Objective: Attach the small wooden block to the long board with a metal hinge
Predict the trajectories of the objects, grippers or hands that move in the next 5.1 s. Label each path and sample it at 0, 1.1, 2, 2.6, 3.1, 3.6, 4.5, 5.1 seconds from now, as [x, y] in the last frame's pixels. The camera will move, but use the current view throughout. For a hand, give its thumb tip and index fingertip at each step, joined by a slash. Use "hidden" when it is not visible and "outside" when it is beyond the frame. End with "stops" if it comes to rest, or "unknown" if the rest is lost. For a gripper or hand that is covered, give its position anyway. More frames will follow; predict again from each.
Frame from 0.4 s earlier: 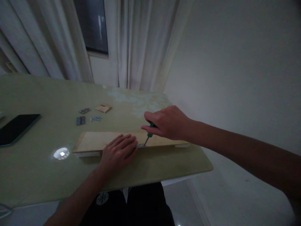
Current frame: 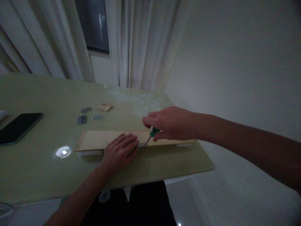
green-handled screwdriver: [153, 132] [151, 136] [158, 131] [165, 130] [177, 157] [179, 148] [171, 148] [171, 149]
right hand: [153, 136]/[150, 128] [154, 137]/[157, 141] [157, 141]/[164, 131] [162, 133]/[168, 133] [168, 150]/[173, 162] [169, 144]/[167, 142] [164, 145]/[164, 139] [164, 145]/[164, 140]

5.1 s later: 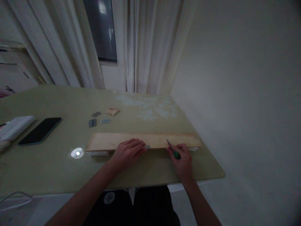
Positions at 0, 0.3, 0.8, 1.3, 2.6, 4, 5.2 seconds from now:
green-handled screwdriver: [175, 153] [175, 152] [172, 155] [173, 156] [149, 133] [147, 134] [145, 130]
left hand: [145, 150]/[145, 149] [145, 150]/[146, 147] [139, 149]/[140, 143] [136, 154]/[141, 152] [137, 154]/[142, 150] [138, 150]/[141, 148] [149, 138]/[153, 136]
right hand: [168, 148]/[168, 143] [168, 148]/[168, 143] [167, 150]/[168, 143] [170, 160]/[172, 154] [146, 126]/[150, 119] [141, 126]/[146, 127] [143, 130]/[141, 126]

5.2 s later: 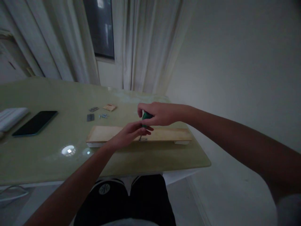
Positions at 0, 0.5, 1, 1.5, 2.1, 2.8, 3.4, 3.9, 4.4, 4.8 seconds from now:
left hand: [148, 129]/[151, 128] [147, 127]/[149, 127] [149, 128]/[148, 126] [148, 130]/[149, 127] [129, 134]/[128, 126] [128, 134]/[121, 132] [129, 134]/[121, 132] [129, 133]/[122, 131] [127, 143]/[125, 128] [127, 142]/[125, 128]
right hand: [143, 122]/[141, 118] [140, 121]/[141, 115] [138, 113]/[145, 114] [139, 115]/[143, 116] [139, 118]/[142, 114] [138, 114]/[137, 113] [141, 119]/[134, 114] [140, 117]/[142, 117] [142, 116]/[138, 114] [140, 115]/[139, 113]

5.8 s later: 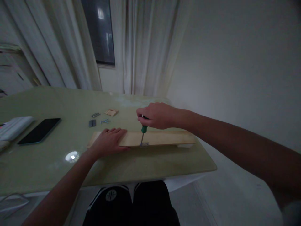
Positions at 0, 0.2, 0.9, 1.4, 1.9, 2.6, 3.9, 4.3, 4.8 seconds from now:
right hand: [139, 119]/[142, 120] [140, 120]/[142, 120] [143, 127]/[133, 119] [137, 118]/[144, 119] [141, 125]/[132, 117] [142, 125]/[138, 120] [142, 126]/[140, 121] [138, 125]/[141, 118] [140, 127]/[143, 118]

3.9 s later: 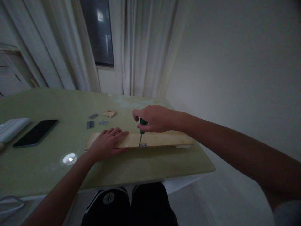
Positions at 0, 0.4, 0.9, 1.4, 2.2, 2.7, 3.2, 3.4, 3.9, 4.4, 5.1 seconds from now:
green-handled screwdriver: [142, 130] [142, 130] [143, 130] [144, 130] [145, 131] [146, 131] [143, 131] [144, 130] [169, 128] [159, 138] [165, 148]
small wooden block: [110, 114] [110, 114] [110, 114] [110, 114] [113, 113] [115, 114] [117, 116] [118, 112] [110, 135] [119, 138] [146, 157]
left hand: [127, 148]/[128, 133] [127, 148]/[128, 133] [127, 148]/[128, 133] [127, 148]/[128, 133] [117, 117]/[115, 113] unknown
right hand: [140, 127]/[138, 122] [136, 127]/[139, 119] [138, 128]/[141, 119] [141, 130]/[143, 119] [140, 131]/[147, 122] [143, 130]/[148, 122] [142, 129]/[139, 123] [143, 129]/[141, 121] [168, 114]/[168, 115] [144, 145]/[144, 142] [158, 153]/[154, 152]

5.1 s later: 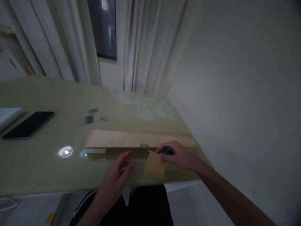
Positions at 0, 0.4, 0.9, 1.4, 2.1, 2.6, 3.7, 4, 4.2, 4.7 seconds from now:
green-handled screwdriver: [168, 151] [173, 161] [167, 167] [162, 169] [163, 168] [162, 167] [168, 161] [153, 126] [130, 114] [128, 107]
small wooden block: [155, 166] [155, 170] [147, 166] [146, 165] [142, 161] [144, 161] [139, 163] [140, 159] [141, 156] [137, 148]
left hand: [134, 162]/[134, 154] [142, 155]/[139, 151] [142, 152]/[141, 150] [141, 155]/[139, 151] [139, 153]/[135, 154] [140, 153]/[136, 153] [139, 155]/[138, 155] [140, 154]/[138, 153] [141, 152]/[138, 153] [142, 150]/[138, 153]
right hand: [161, 156]/[156, 155] [158, 158]/[159, 159] [152, 155]/[153, 153] [151, 152]/[152, 152] [151, 152]/[152, 148] [151, 155]/[150, 150] [155, 155]/[157, 151] [141, 127]/[143, 125] [120, 117]/[122, 114] [118, 106]/[119, 108]

